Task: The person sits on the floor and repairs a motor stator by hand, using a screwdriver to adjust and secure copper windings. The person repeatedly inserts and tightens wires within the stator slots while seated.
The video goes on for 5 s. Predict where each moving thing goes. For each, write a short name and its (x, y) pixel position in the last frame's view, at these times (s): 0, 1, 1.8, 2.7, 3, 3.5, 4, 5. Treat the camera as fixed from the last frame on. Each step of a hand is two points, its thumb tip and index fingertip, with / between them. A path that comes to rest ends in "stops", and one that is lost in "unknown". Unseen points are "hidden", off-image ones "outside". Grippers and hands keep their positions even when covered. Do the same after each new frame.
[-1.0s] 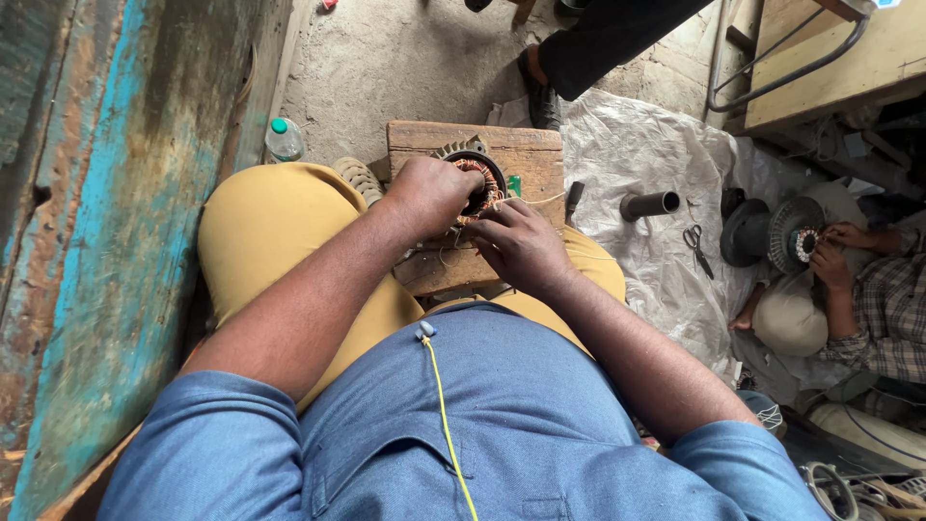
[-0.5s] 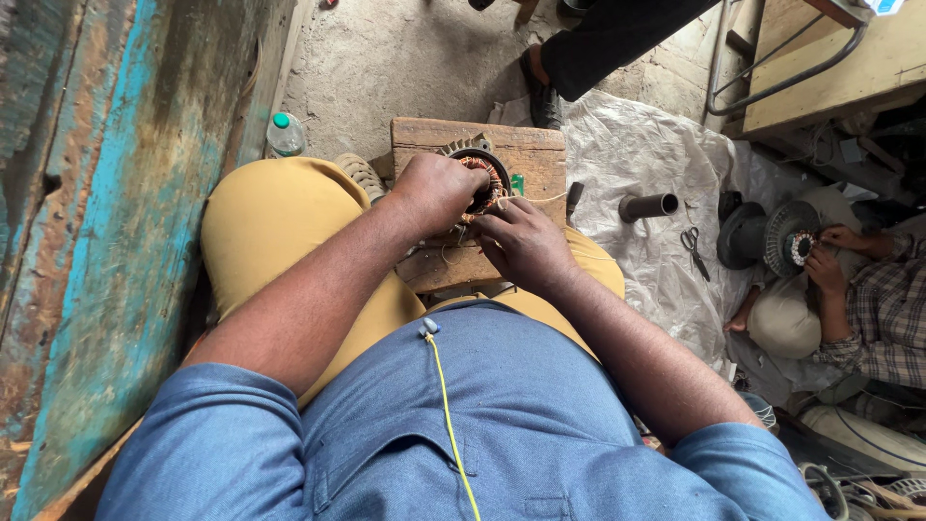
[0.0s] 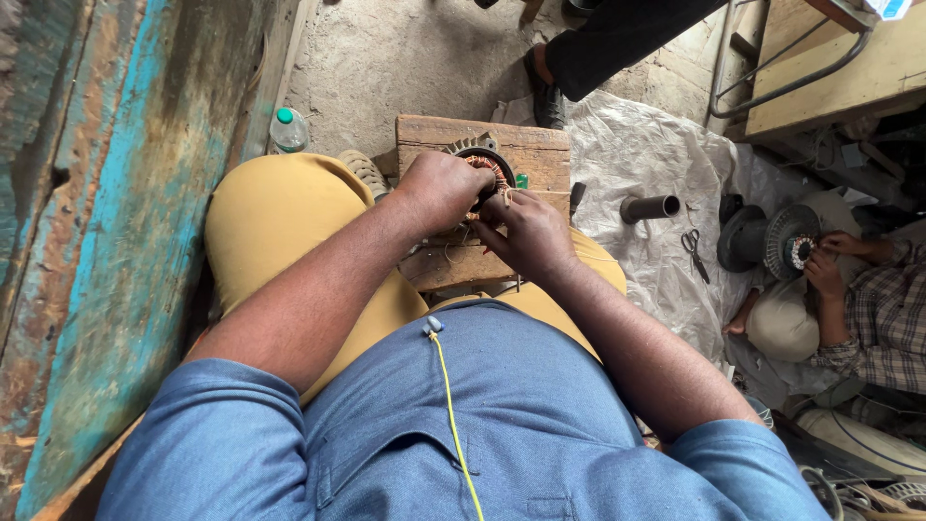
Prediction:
right hand: (477, 226)/(490, 220) (493, 246)/(479, 227) (487, 246)/(480, 229) (480, 223)/(486, 212) stops

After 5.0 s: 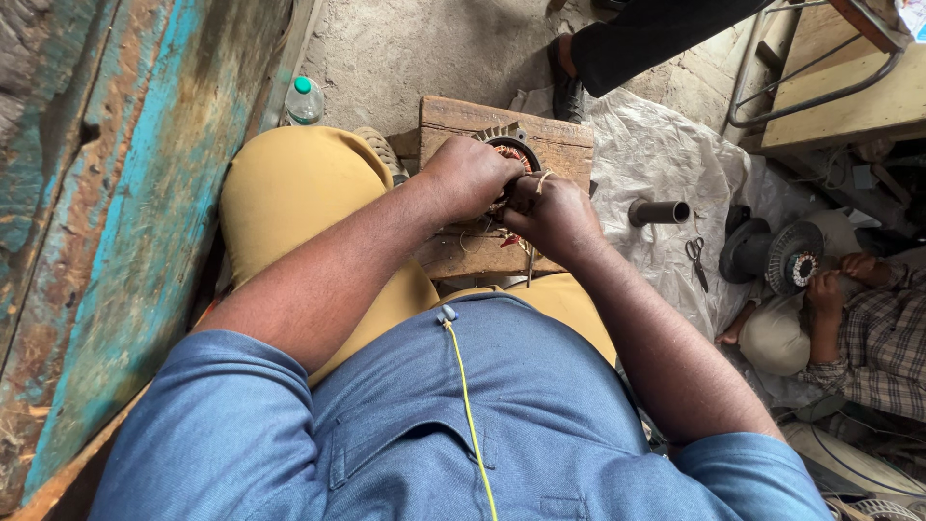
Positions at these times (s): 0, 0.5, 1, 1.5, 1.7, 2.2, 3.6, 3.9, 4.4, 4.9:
cream binding string: (541, 181) (547, 199) (544, 200) (532, 237) (536, 211) (532, 202) (535, 196) stops
right hand: (507, 216)/(519, 209) (517, 231)/(516, 217) (516, 239)/(511, 221) (543, 244)/(542, 232) (515, 248)/(510, 231) (510, 225)/(509, 213) (506, 234)/(502, 219) (506, 232)/(506, 216) (514, 229)/(519, 221) (500, 222)/(509, 220)

